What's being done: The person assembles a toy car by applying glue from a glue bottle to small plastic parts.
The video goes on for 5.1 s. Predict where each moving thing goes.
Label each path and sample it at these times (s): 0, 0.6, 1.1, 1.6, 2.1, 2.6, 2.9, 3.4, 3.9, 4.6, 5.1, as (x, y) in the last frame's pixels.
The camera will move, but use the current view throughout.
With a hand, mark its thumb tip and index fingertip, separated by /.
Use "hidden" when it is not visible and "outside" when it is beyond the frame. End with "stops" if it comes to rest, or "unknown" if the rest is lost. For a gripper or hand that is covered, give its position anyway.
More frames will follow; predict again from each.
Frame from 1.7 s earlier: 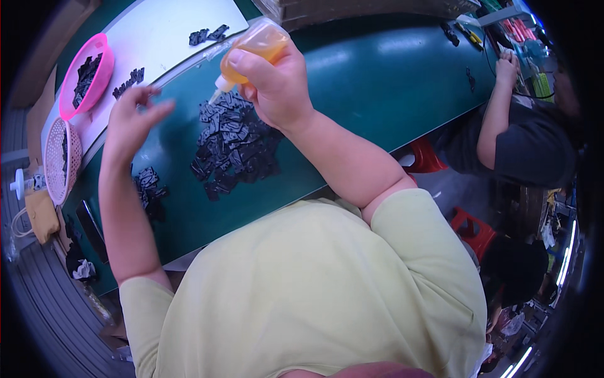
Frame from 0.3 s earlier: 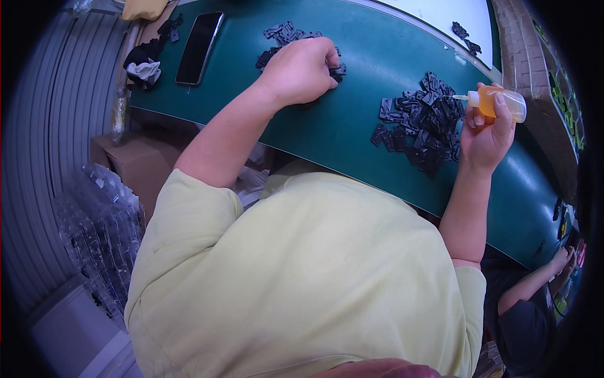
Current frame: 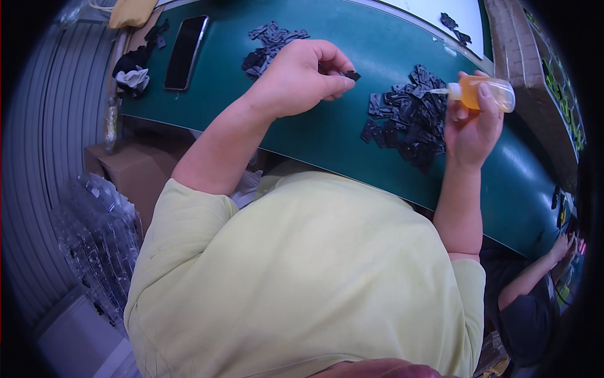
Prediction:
amber glue bottle with needle tip: (482, 94) (455, 96) (452, 94) (452, 98) (444, 99) (499, 103) (513, 116) (511, 113) (507, 104) (508, 105) (499, 101)
small black plastic part: (351, 76) (384, 99) (386, 100) (384, 103) (387, 92) (390, 81) (428, 21) (387, 11) hidden hidden hidden
left hand: (343, 84)/(342, 70) (385, 100)/(385, 92) (385, 100)/(386, 92) (386, 91)/(385, 91) unknown
right hand: (484, 89)/(478, 75) (441, 89)/(454, 76) (437, 89)/(448, 75) (440, 95)/(448, 76) (426, 99)/(440, 78) (504, 101)/(494, 77) (517, 113)/(512, 95) (513, 109)/(509, 92) (510, 100)/(503, 85) (510, 98)/(506, 87) (502, 95)/(498, 84)

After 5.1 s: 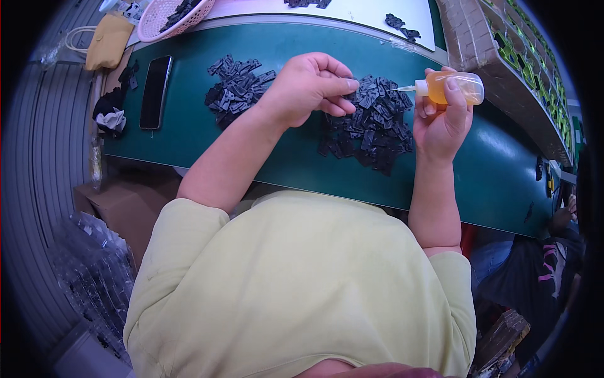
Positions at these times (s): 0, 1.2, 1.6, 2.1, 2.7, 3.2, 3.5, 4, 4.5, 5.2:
amber glue bottle with needle tip: (451, 88) (416, 90) (419, 91) (414, 93) (468, 94) (469, 93) (450, 85) (441, 85) (426, 88) (417, 88)
small black plastic part: (353, 91) (355, 101) (355, 101) (356, 101) (381, 39) hidden hidden hidden hidden hidden
small black plastic part: hidden hidden hidden hidden hidden hidden hidden (327, 66) (355, 102) (355, 104)
left hand: (353, 83)/(350, 78) (357, 102)/(357, 95) (352, 96)/(352, 89) (352, 97)/(353, 89) (380, 40)/(375, 34) outside/(317, 4) (275, 71)/(267, 57) (323, 61)/(327, 56) (356, 96)/(363, 90) (356, 98)/(358, 92)
right hand: (452, 82)/(448, 72) (404, 85)/(415, 72) (409, 86)/(415, 72) (400, 90)/(407, 74) (470, 89)/(462, 75) (471, 88)/(462, 74) (453, 81)/(441, 66) (441, 79)/(436, 68) (418, 80)/(424, 69) (404, 83)/(416, 71)

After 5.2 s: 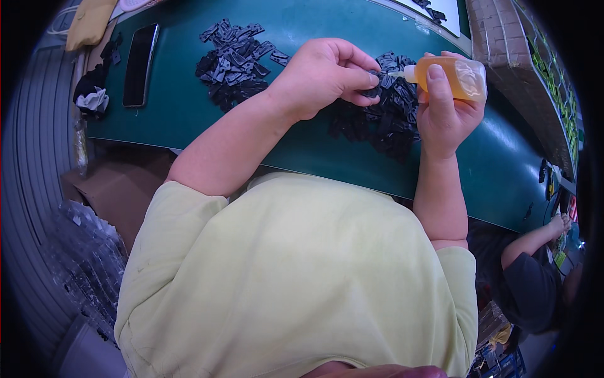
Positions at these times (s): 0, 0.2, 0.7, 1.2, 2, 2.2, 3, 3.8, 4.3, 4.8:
amber glue bottle with needle tip: (448, 77) (450, 80) (440, 82) (438, 81) (482, 83) (496, 88) (465, 80) (455, 76) (458, 80) (451, 80)
left hand: (376, 77)/(376, 69) (374, 77)/(374, 71) (373, 71)/(371, 67) (372, 72)/(372, 69) outside outside (384, 70)/(383, 61) (387, 75)/(385, 67) (383, 71)/(381, 64) unknown
right hand: (436, 69)/(448, 59) (437, 69)/(453, 59) (425, 76)/(435, 60) (422, 75)/(434, 59) (483, 77)/(478, 61) (499, 84)/(491, 67) (455, 70)/(463, 61) (442, 69)/(453, 60) (452, 74)/(455, 59) (439, 74)/(445, 58)

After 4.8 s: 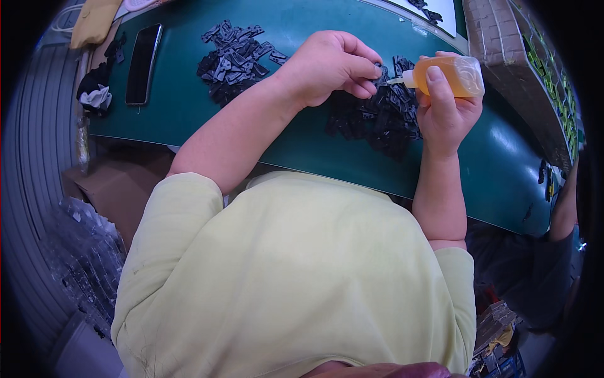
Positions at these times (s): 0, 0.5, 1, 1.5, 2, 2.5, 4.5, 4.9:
amber glue bottle with needle tip: (446, 77) (491, 82) (491, 83) (479, 75) (465, 76) (441, 73) (448, 67) (475, 78)
small black plastic part: (383, 69) (383, 62) (412, 1) hidden hidden hidden hidden hidden
small black plastic part: hidden hidden hidden hidden (339, 64) (365, 77) (364, 76) outside
right hand: (434, 71)/(440, 55) (489, 76)/(482, 60) (492, 76)/(488, 65) (483, 70)/(472, 56) (465, 68)/(460, 56) (427, 66)/(439, 55) (443, 60)/(441, 48) (478, 73)/(470, 61)

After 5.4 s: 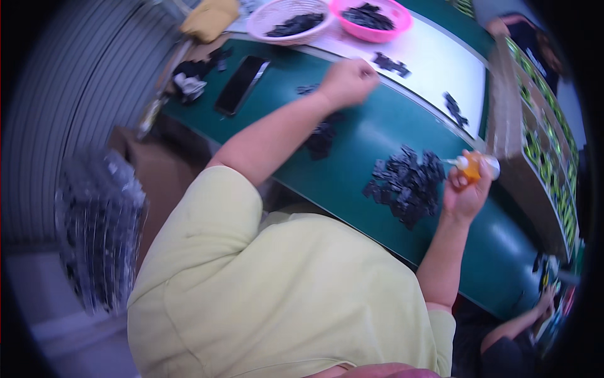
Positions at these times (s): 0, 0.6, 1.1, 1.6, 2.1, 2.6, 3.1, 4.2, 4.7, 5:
amber glue bottle with needle tip: (478, 167) (450, 154) (317, 142) (299, 166) (354, 159) (500, 231) (487, 264) (476, 267) (469, 275) (464, 270)
black and white rag: (190, 80) (191, 77) (203, 209) (246, 228) (203, 182) (204, 69) (198, 80) stops
small black plastic part: hidden hidden hidden hidden hidden hidden (434, 207) (439, 235) (430, 240) (429, 238)
left hand: (376, 80)/(372, 79) (189, 81)/(183, 85) (206, 169)/(212, 168) (251, 194)/(249, 183) (184, 145)/(178, 130) (215, 63)/(204, 66) (431, 204)/(440, 197) (438, 238)/(444, 236) (434, 237)/(435, 235) (433, 235)/(433, 232)
right hand: (483, 162)/(475, 152) (461, 151)/(444, 137) (323, 134)/(308, 131) (290, 163)/(294, 152) (356, 153)/(345, 145) (507, 232)/(501, 213) (492, 266)/(489, 251) (480, 270)/(482, 253) (466, 270)/(483, 263) (461, 261)/(475, 257)

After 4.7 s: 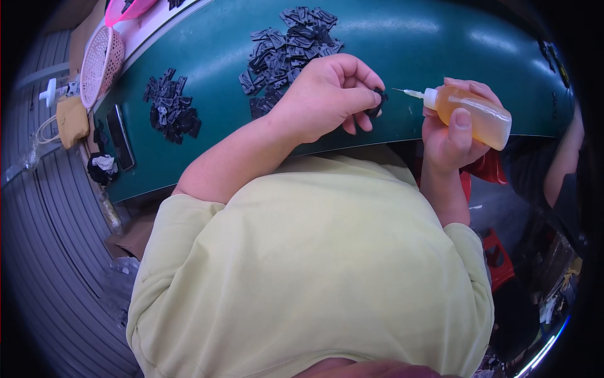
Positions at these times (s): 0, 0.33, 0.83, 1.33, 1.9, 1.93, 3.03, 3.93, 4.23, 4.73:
amber glue bottle with needle tip: (469, 114) (456, 110) (453, 109) (452, 104) (447, 111) (447, 112) (510, 120) (490, 115) (492, 111) (463, 112)
small black plastic part: (377, 102) (374, 101) (374, 101) (375, 102) (373, 99) (373, 100) (434, 80) stops
small black plastic part: hidden hidden hidden hidden hidden hidden hidden (165, 64) (228, 64) (381, 101)
right hand: (458, 111)/(478, 84) (442, 101)/(459, 82) (436, 99)/(454, 80) (437, 97)/(453, 77) (435, 107)/(446, 81) (434, 107)/(445, 81) (513, 122)/(507, 99) (492, 111)/(490, 91) (494, 111)/(489, 86) (453, 101)/(466, 84)

